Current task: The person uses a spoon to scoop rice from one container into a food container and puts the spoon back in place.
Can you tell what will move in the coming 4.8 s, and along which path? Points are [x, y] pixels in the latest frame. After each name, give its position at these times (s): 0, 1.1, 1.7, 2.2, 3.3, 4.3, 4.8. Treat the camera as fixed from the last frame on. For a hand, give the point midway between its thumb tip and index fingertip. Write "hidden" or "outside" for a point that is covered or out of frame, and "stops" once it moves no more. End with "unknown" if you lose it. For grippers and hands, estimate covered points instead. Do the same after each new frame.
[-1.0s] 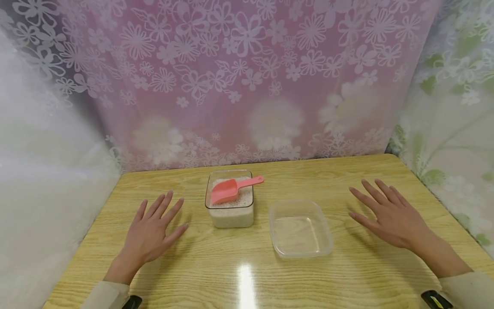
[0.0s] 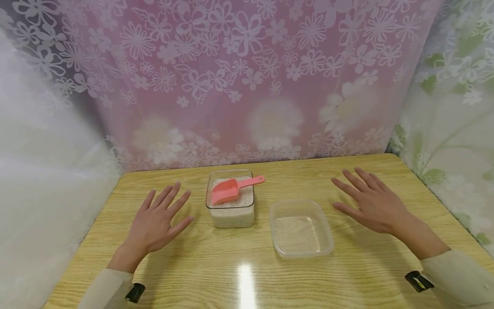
left hand: [197, 205] [205, 199] unknown
right hand: [338, 192] [312, 186] [298, 185] unknown

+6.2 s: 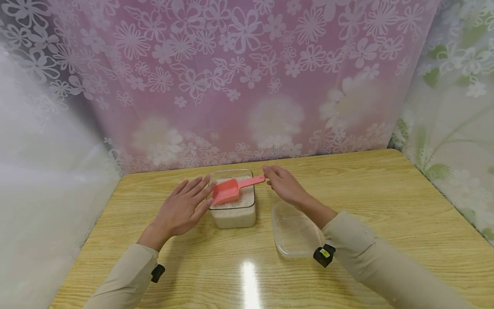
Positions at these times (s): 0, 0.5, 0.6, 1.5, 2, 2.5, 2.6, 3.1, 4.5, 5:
pink plastic scoop: [232, 188] [232, 188] [232, 188] [233, 188] [236, 187] [240, 184] [242, 183] [245, 176] stops
right hand: [268, 167] [267, 171] [267, 172] [262, 178] [265, 175] [267, 169] [268, 166] [269, 158] [253, 166] [257, 166]

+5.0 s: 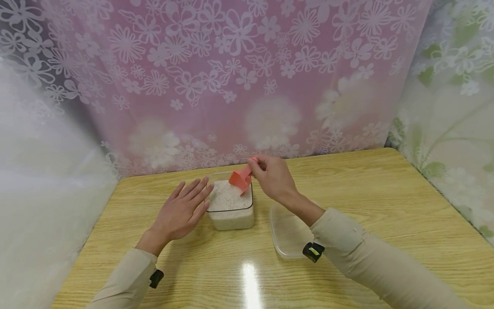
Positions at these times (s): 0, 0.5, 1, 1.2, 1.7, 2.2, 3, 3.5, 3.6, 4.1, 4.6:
pink plastic scoop: [242, 179] [244, 183] [244, 184] [244, 185] [243, 184] [244, 186] [244, 182] [244, 178] [245, 178] [248, 177] [263, 177]
right hand: [254, 167] [259, 166] [264, 167] [265, 167] [266, 168] [268, 171] [271, 168] [272, 165] [273, 165] [278, 164] [291, 164]

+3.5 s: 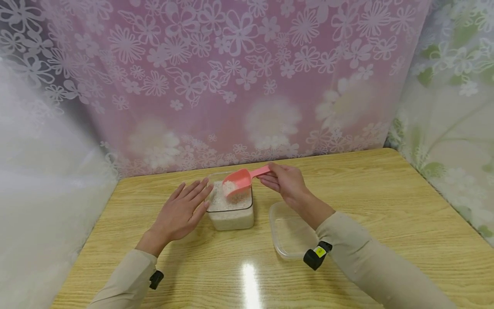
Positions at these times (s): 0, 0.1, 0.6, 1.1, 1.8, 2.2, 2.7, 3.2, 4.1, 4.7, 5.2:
pink plastic scoop: [244, 179] [244, 178] [248, 177] [262, 178] [287, 193] [299, 203] [303, 216] [305, 223] [304, 228] stops
right hand: [271, 165] [272, 165] [277, 164] [291, 164] [314, 177] [325, 186] [328, 196] [329, 202] [327, 207] stops

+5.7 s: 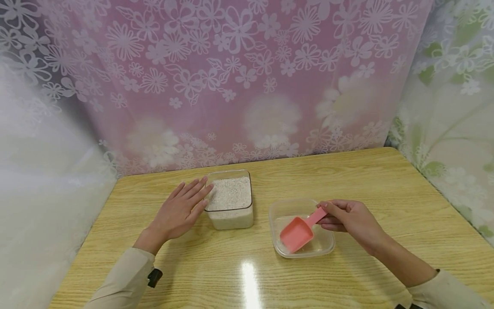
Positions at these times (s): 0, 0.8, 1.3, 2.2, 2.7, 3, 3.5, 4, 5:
pink plastic scoop: [303, 230] [304, 229] [305, 226] [307, 210] [303, 197] [297, 190] [288, 184] [280, 182] [257, 176]
right hand: [325, 204] [323, 205] [326, 201] [334, 188] [333, 179] [328, 176] [318, 171] [310, 168] [285, 161]

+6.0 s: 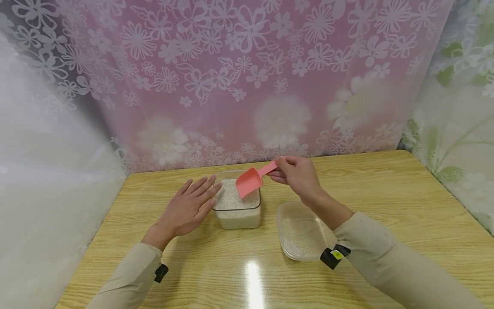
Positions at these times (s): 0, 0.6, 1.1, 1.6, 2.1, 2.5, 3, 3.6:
pink plastic scoop: [254, 179] [250, 183] [249, 186] [245, 189] [245, 190] [246, 190] [246, 192] [251, 187]
right hand: [279, 159] [271, 164] [271, 168] [267, 172] [267, 172] [268, 173] [272, 176] [279, 173]

